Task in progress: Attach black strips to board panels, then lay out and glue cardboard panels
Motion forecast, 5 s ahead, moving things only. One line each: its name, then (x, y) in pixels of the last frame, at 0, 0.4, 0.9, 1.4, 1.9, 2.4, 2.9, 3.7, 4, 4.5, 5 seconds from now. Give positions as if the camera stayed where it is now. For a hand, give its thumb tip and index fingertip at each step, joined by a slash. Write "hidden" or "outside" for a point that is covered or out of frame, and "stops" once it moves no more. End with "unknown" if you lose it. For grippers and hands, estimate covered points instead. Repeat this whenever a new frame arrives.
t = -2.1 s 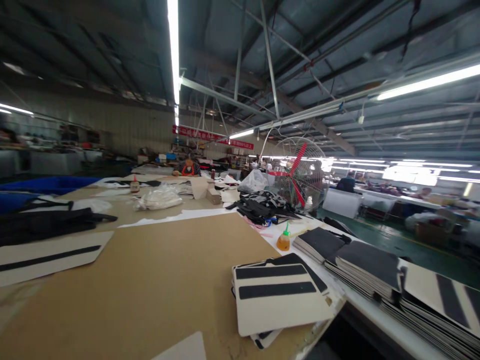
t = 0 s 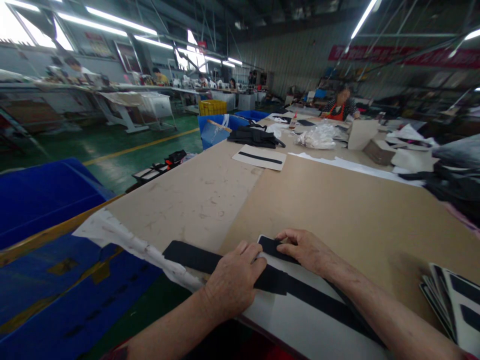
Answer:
bunch of black strips: (214, 263) (213, 263) (211, 261) (208, 259) (209, 259) (209, 259) (224, 252) (262, 266) (259, 262) (309, 267) (385, 276)
beige board panel: (304, 305) (304, 305) (304, 305) (304, 305) (304, 305) (304, 305) (304, 305) (304, 305) (300, 295) (313, 268) outside
black strip: (315, 270) (316, 270) (317, 265) (315, 265) (313, 263) (313, 264) (316, 264) (316, 264) (314, 262) (334, 260) hidden
left hand: (253, 280)/(264, 266) (252, 281)/(263, 265) (246, 276)/(261, 263) (244, 270)/(262, 259) (245, 270)/(262, 258) (253, 270)/(270, 248) (277, 277)/(287, 252) (261, 265)/(268, 246) (256, 260)/(264, 245) unknown
right hand: (279, 249)/(274, 247) (279, 248)/(275, 247) (364, 287)/(355, 279) (375, 289)/(364, 284) (370, 285)/(363, 280) (371, 289)/(358, 289) (350, 294)/(318, 260) (406, 321)/(379, 301) (340, 334)/(346, 289) (368, 324)/(345, 302) outside

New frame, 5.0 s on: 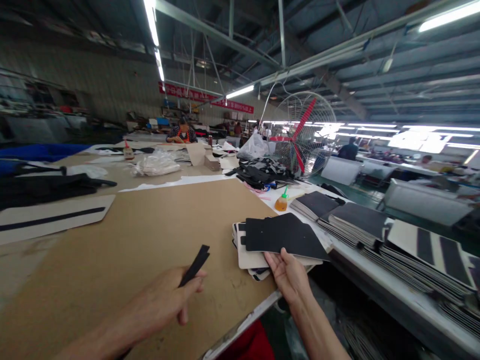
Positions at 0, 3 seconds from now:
bunch of black strips: (191, 270) outside
left hand: (201, 272)/(199, 282) outside
right hand: (279, 248)/(282, 246) (104, 210)/(109, 210)

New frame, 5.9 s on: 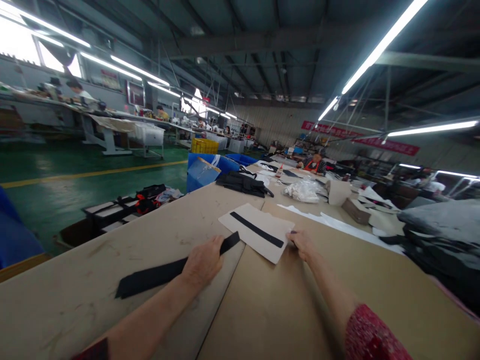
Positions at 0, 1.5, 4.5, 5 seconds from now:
beige board panel: (257, 231) outside stops

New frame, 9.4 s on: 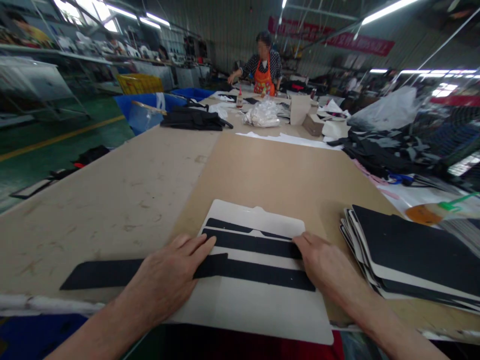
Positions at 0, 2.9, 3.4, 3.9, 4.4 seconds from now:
bunch of black strips: (131, 272) (126, 266) (115, 287) (201, 306) (238, 307)
beige board panel: (253, 283) (452, 266) (463, 295) stops
beige board panel: (257, 219) (261, 244) (261, 258) (279, 326) (279, 326)
black strip: (253, 244) (455, 233) (464, 253) stops
left hand: (190, 267)/(215, 241) (200, 258)/(203, 242) (183, 284)/(204, 261) (243, 343)/(241, 314) (293, 355)/(282, 311)
right hand: (308, 251)/(292, 248) (445, 285)/(421, 254) (302, 286)/(297, 266) (282, 313)/(266, 289) (265, 313)/(256, 267)

